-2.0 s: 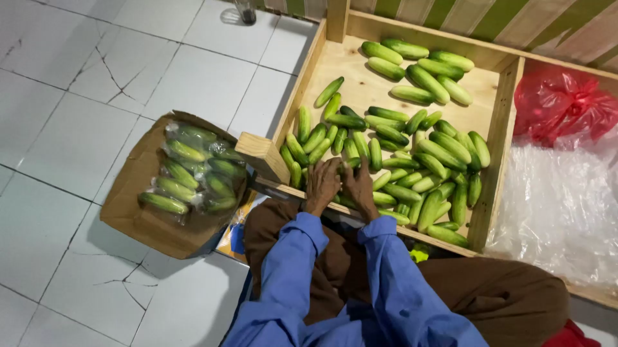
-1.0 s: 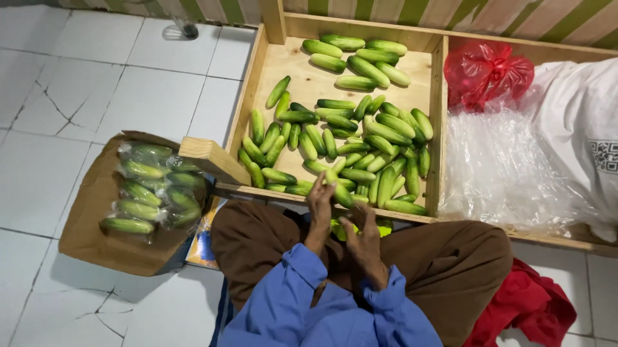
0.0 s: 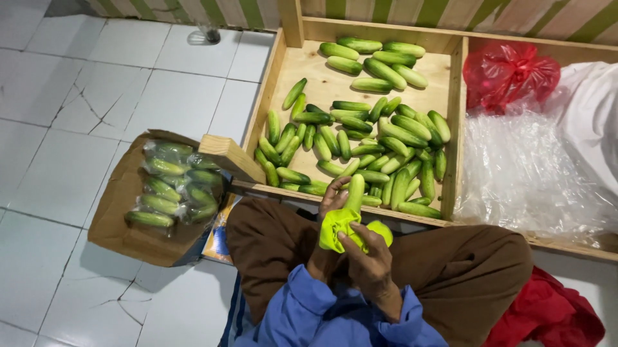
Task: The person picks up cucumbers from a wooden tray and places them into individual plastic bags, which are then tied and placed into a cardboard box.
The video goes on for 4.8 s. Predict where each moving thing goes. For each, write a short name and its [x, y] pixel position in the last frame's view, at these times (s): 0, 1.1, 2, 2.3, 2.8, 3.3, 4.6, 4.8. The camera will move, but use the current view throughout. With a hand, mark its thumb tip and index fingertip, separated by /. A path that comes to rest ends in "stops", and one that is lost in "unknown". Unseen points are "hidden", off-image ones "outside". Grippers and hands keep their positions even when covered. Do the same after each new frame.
pale green cucumber: [354, 196] [364, 203] [375, 211] [375, 204] [349, 193] [351, 188] [496, 165] [497, 155]
neon yellow-green cloth: [346, 231] [378, 231] [396, 199] [391, 240] [373, 226] [373, 207] [361, 223] [361, 223]
left hand: [346, 193]/[349, 181] [352, 201]/[364, 191] [377, 212]/[377, 198] [374, 204]/[375, 197] [345, 185]/[351, 187] [352, 179]/[350, 182] [506, 155]/[499, 161] [504, 142]/[502, 148]
right hand: [350, 246]/[341, 237] [375, 252]/[369, 233] [393, 200]/[394, 198] [373, 218]/[374, 225] [362, 224]/[361, 221] [373, 216]/[371, 208] [522, 177]/[526, 175] [519, 176]/[521, 173]

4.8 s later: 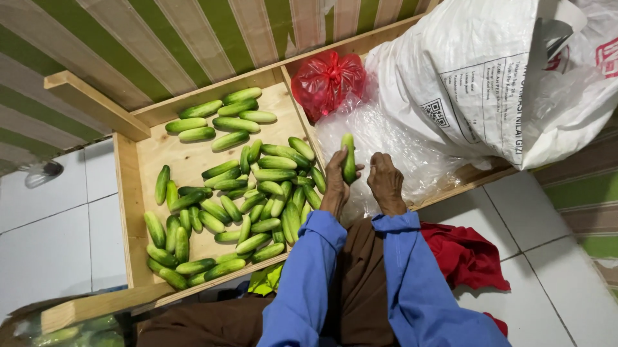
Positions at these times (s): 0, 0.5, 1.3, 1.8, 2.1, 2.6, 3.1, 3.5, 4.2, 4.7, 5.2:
pale green cucumber: [349, 159] [297, 180] [282, 243] [288, 234] [276, 248] [286, 245] [282, 273] [271, 284] [264, 278] [264, 266] [265, 263]
small clear plastic bag: hidden [302, 160] [232, 239] [245, 247] [247, 252] [257, 250] [251, 247] [252, 248] [252, 257] [263, 262] [266, 259]
left hand: [346, 148]/[350, 150] [288, 172]/[296, 165] [225, 260]/[238, 242] [239, 273]/[232, 263] [258, 284]/[230, 270] [268, 266]/[273, 263] [254, 266]/[261, 264] [257, 262]/[263, 262] [266, 271]/[280, 270] [250, 274]/[268, 269] [251, 257]/[256, 254]
right hand: [375, 167]/[373, 164] [349, 183]/[350, 171] [276, 251]/[274, 239] [270, 248]/[284, 236] [269, 263]/[276, 246] [268, 263]/[281, 250] [278, 283]/[290, 265] [270, 294]/[275, 277] [258, 301]/[263, 277] [283, 264]/[274, 262] [280, 235]/[278, 237]

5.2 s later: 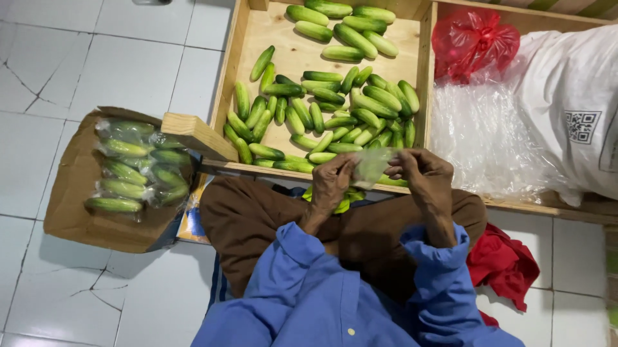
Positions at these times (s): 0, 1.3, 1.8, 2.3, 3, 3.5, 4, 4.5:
pale green cucumber: [368, 171] [362, 175] [361, 177] [357, 177] [359, 203] [363, 194] [363, 188] [364, 182]
small clear plastic bag: [371, 167] [366, 171] [366, 172] [361, 172] [364, 199] [366, 189] [368, 176] [368, 179]
left hand: [355, 159]/[360, 159] [351, 164]/[351, 169] [363, 166]/[354, 159] [361, 157]/[352, 155] [360, 175]/[358, 168] [364, 178]/[365, 170] [368, 166]/[370, 159] [369, 170]/[370, 164]
right hand: [402, 152]/[396, 153] [387, 158]/[388, 154] [383, 159]/[385, 154] [374, 166]/[379, 157] [378, 190]/[378, 180] [381, 173]/[386, 167] [371, 172]/[379, 163] [375, 167]/[378, 164]

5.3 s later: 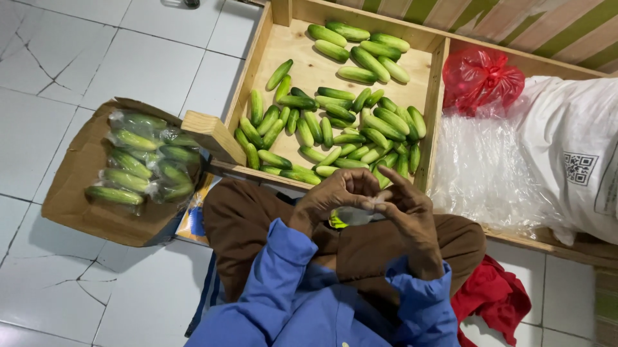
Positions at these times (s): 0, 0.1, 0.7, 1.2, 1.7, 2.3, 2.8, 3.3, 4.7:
pale green cucumber: [351, 215] [345, 219] [348, 221] [346, 218] [357, 220] [358, 220] [350, 191] [351, 165] [334, 159]
small clear plastic bag: [357, 212] [351, 216] [352, 214] [349, 215] [360, 214] [360, 215] [354, 188] [352, 164] [331, 165]
left hand: [378, 208]/[381, 189] [377, 209]/[379, 192] [371, 196]/[374, 196] [373, 200]/[374, 196] [368, 193]/[368, 194] [368, 191]/[369, 193] [361, 178]/[368, 169] [349, 163]/[362, 169] [325, 175]/[330, 166]
right hand: [374, 207]/[380, 176] [375, 212]/[372, 193] [382, 206]/[381, 196] [380, 202]/[381, 195] [371, 199]/[373, 183] [370, 199]/[373, 182] [368, 179]/[371, 174] [363, 168]/[361, 167] [334, 174]/[333, 170]

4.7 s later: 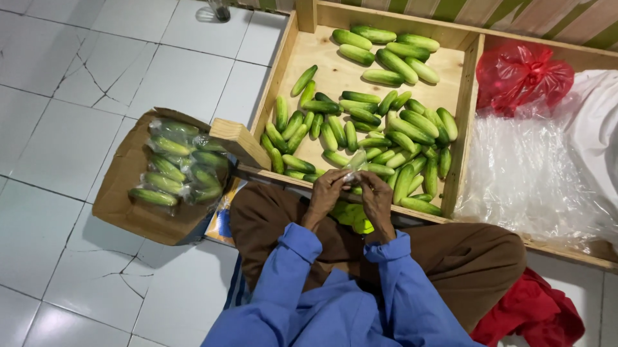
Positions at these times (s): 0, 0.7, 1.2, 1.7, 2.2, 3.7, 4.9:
pale green cucumber: [355, 162] [351, 163] [348, 163] [348, 164] [341, 161] [333, 167] [330, 168]
small clear plastic bag: [352, 169] [347, 170] [346, 168] [347, 169] [343, 167] [334, 170] [330, 170]
left hand: [346, 179]/[352, 170] [338, 179]/[337, 174] [344, 172]/[340, 167] [350, 177]/[350, 166] [339, 173]/[341, 168] [333, 173]/[333, 173] [328, 169]/[330, 167]
right hand: [356, 178]/[354, 174] [347, 173]/[351, 165] [345, 178]/[345, 170] [348, 170]/[349, 176] [344, 176]/[342, 171] [337, 168]/[336, 167] [334, 168]/[335, 173]

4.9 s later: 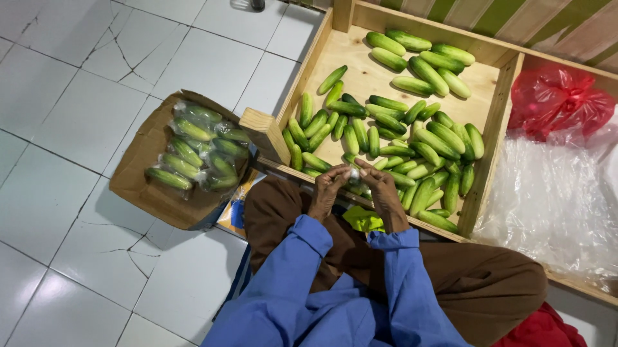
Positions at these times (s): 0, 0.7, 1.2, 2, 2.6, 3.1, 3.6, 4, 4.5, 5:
pale green cucumber: [353, 172] [349, 173] [344, 176] [341, 184] [249, 185] [188, 190] [201, 195] stops
small clear plastic bag: [353, 173] [351, 173] [343, 176] [340, 183] [243, 184] [188, 189] [201, 194] stops
left hand: [351, 173]/[353, 170] [352, 174]/[347, 164] [349, 179]/[342, 172] [335, 176]/[337, 175] [229, 172]/[228, 168] [181, 180]/[176, 182] [190, 180]/[192, 183] [196, 180]/[187, 174] [214, 200]/[205, 198] [212, 195]/[204, 193]
right hand: [358, 172]/[358, 177] [354, 174]/[352, 174] [344, 179]/[347, 171] [345, 180]/[346, 167] [278, 190]/[281, 171] [209, 195]/[208, 174] [203, 216]/[220, 205] [196, 213]/[223, 214] [190, 210]/[208, 203] [198, 219]/[207, 207]

